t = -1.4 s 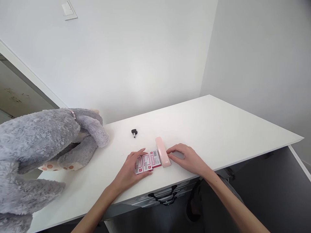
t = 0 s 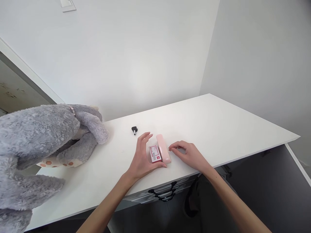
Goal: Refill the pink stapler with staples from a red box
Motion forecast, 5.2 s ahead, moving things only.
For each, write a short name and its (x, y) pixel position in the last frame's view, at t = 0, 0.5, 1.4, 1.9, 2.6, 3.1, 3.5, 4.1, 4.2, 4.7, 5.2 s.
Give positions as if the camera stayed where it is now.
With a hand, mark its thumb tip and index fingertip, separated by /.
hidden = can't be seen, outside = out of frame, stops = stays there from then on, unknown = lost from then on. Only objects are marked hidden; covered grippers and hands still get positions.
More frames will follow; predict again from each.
pink stapler: (163, 149) (163, 149) (163, 149) (163, 149) (163, 149) (163, 149) (163, 149) (163, 149) (163, 149) (168, 146) (184, 134)
red and white staple box: (155, 153) (156, 154) (156, 154) (156, 154) (156, 154) (156, 154) (156, 154) (158, 150) (158, 151) (162, 148) hidden
small black clip: (135, 129) (135, 129) (135, 129) (144, 134) (153, 143) (154, 143) (154, 143) (155, 144) (156, 144) (160, 142) (175, 131)
left hand: (167, 164)/(154, 134) (155, 166)/(150, 144) (137, 137)/(132, 128) (143, 137)/(147, 130) (149, 143)/(154, 135) (150, 145)/(153, 137) (141, 135)/(144, 133) (139, 136)/(140, 135) stops
right hand: (173, 148)/(169, 150) (174, 148)/(169, 150) (174, 148)/(169, 150) (174, 148)/(169, 150) (174, 149)/(169, 150) (174, 148)/(169, 150) (174, 143)/(171, 141) (142, 165)/(139, 154) (144, 165)/(142, 156) (154, 156)/(149, 152) (172, 141)/(166, 142)

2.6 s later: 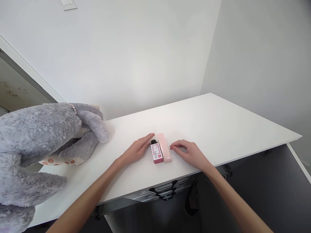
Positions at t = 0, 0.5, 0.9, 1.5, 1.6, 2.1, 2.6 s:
pink stapler: (164, 148) (164, 148) (164, 148) (164, 148) (164, 148) (168, 145) (185, 133)
red and white staple box: (157, 153) (157, 153) (157, 153) (158, 149) (159, 150) (162, 147) hidden
small black clip: (154, 142) (155, 142) (155, 142) (155, 143) (156, 143) (160, 141) (176, 131)
left hand: (149, 142)/(155, 134) (151, 143)/(154, 136) (142, 134)/(145, 132) (139, 135)/(141, 134) stops
right hand: (174, 147)/(170, 149) (174, 147)/(170, 149) (174, 142)/(172, 140) (143, 164)/(140, 153) (145, 163)/(142, 155) (155, 155)/(150, 150) (173, 140)/(167, 141)

